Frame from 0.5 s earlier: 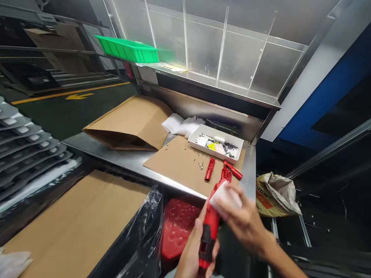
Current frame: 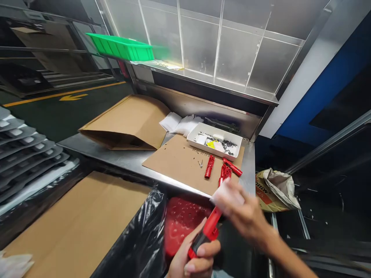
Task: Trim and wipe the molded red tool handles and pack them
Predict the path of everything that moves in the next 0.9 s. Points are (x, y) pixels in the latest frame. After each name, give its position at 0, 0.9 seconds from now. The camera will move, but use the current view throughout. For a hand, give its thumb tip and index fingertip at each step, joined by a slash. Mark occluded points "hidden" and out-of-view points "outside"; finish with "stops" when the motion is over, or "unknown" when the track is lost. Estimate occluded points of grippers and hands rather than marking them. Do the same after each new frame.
red and black tool handle: (210, 226) (209, 217)

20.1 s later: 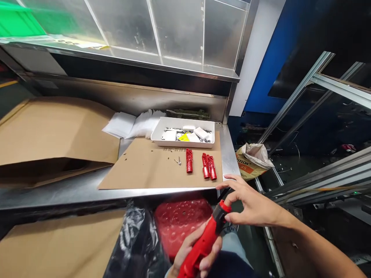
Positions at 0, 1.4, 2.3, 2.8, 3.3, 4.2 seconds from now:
red and black tool handle: (206, 239) (212, 233) (210, 230) (203, 239) (205, 196) (119, 238)
left hand: (206, 223)/(218, 251) (215, 217)/(218, 243) (214, 213)/(213, 232) (208, 224)/(198, 252) (205, 226)/(202, 204) (112, 239)/(134, 216)
right hand: (229, 222)/(225, 218) (231, 217)/(235, 215) (234, 205)/(232, 200) (235, 200)/(228, 191) (221, 199)/(219, 194) (163, 164)/(168, 162)

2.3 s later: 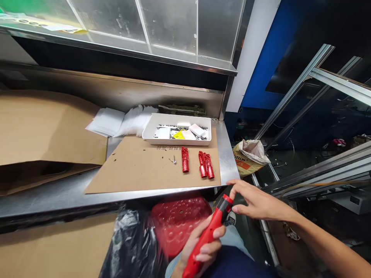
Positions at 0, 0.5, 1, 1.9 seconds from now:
red and black tool handle: (209, 236) (201, 242) (202, 198) (106, 252)
left hand: (212, 216)/(212, 237) (206, 225)/(196, 256) (203, 229)/(199, 205) (98, 254)/(123, 225)
right hand: (234, 207)/(232, 202) (236, 204)/(227, 194) (219, 202)/(218, 195) (156, 164)/(161, 161)

